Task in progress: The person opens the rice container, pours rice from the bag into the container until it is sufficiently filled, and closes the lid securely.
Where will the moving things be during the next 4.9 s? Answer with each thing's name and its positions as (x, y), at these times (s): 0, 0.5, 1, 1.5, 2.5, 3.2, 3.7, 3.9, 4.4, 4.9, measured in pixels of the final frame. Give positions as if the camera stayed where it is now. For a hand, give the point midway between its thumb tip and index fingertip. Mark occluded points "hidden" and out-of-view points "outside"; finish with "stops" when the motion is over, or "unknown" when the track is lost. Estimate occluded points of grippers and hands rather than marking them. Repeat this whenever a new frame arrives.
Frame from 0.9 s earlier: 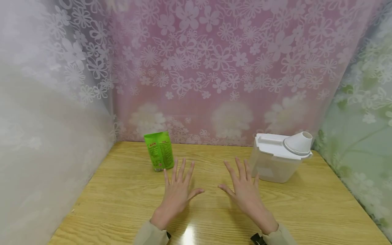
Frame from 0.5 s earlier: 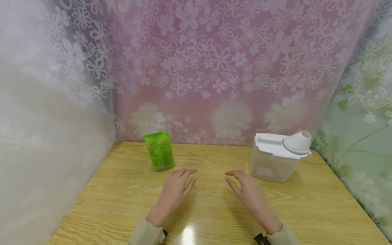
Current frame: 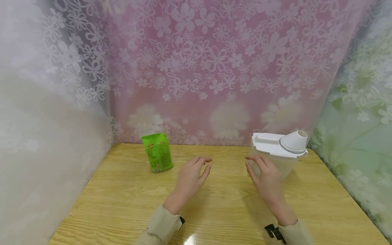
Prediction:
clear plastic rice container with white lid: (277, 156) (277, 156) (277, 156) (277, 156) (275, 155) (274, 156) (272, 157) stops
left hand: (216, 163) (231, 150) (241, 142) (255, 139) (263, 142) (261, 144) (260, 146) (260, 147) stops
right hand: (250, 161) (286, 146) (307, 143) (304, 141) (301, 144) (299, 145) stops

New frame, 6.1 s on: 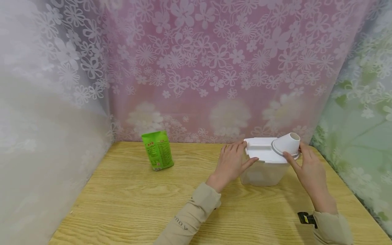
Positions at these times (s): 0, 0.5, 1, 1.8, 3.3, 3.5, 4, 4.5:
clear plastic rice container with white lid: (268, 161) (267, 161) (266, 162) (266, 163) (263, 165) (262, 165) (260, 166) (258, 166)
left hand: (255, 150) (254, 152) (253, 153) (253, 153) (249, 154) (248, 154) (246, 154) (243, 154)
right hand: (294, 148) (293, 148) (292, 149) (292, 150) (288, 152) (287, 152) (285, 152) (283, 153)

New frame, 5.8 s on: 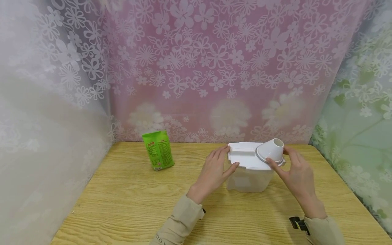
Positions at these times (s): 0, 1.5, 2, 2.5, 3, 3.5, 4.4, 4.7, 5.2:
clear plastic rice container with white lid: (254, 167) (247, 169) (244, 169) (240, 170) (238, 170) (234, 171) (228, 172) (225, 172) (221, 173)
left hand: (237, 155) (230, 155) (227, 154) (223, 154) (221, 155) (217, 155) (211, 156) (207, 156) (204, 156)
right hand: (278, 154) (271, 157) (269, 157) (265, 158) (263, 159) (260, 160) (254, 162) (251, 162) (245, 163)

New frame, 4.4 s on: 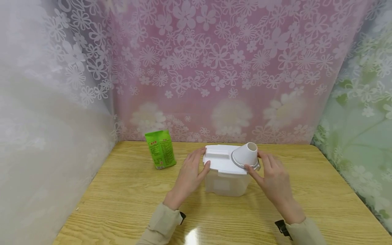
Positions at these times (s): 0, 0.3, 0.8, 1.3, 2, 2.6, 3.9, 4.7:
clear plastic rice container with white lid: (230, 170) (227, 170) (222, 171) stops
left hand: (212, 154) (209, 155) (205, 155) (204, 155) (204, 156) (204, 155) (200, 154) (201, 157)
right hand: (255, 160) (252, 160) (247, 161) stops

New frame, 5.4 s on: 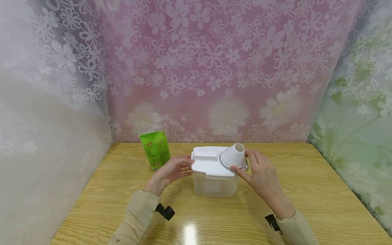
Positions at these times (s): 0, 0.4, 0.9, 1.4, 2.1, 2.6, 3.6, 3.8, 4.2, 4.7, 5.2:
left hand: (197, 161) (198, 162) (198, 159) (197, 159) (197, 160) (195, 158) (215, 156) (218, 158) stops

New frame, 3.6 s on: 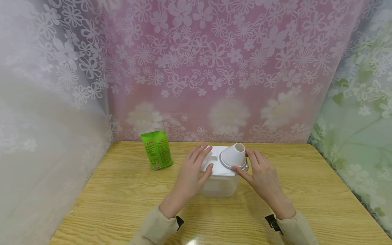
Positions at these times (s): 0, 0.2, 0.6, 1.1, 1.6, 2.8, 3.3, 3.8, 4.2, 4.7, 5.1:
right hand: (243, 159) (243, 160) (243, 160) (243, 160) (242, 160) (253, 158) (251, 160) (249, 160) stops

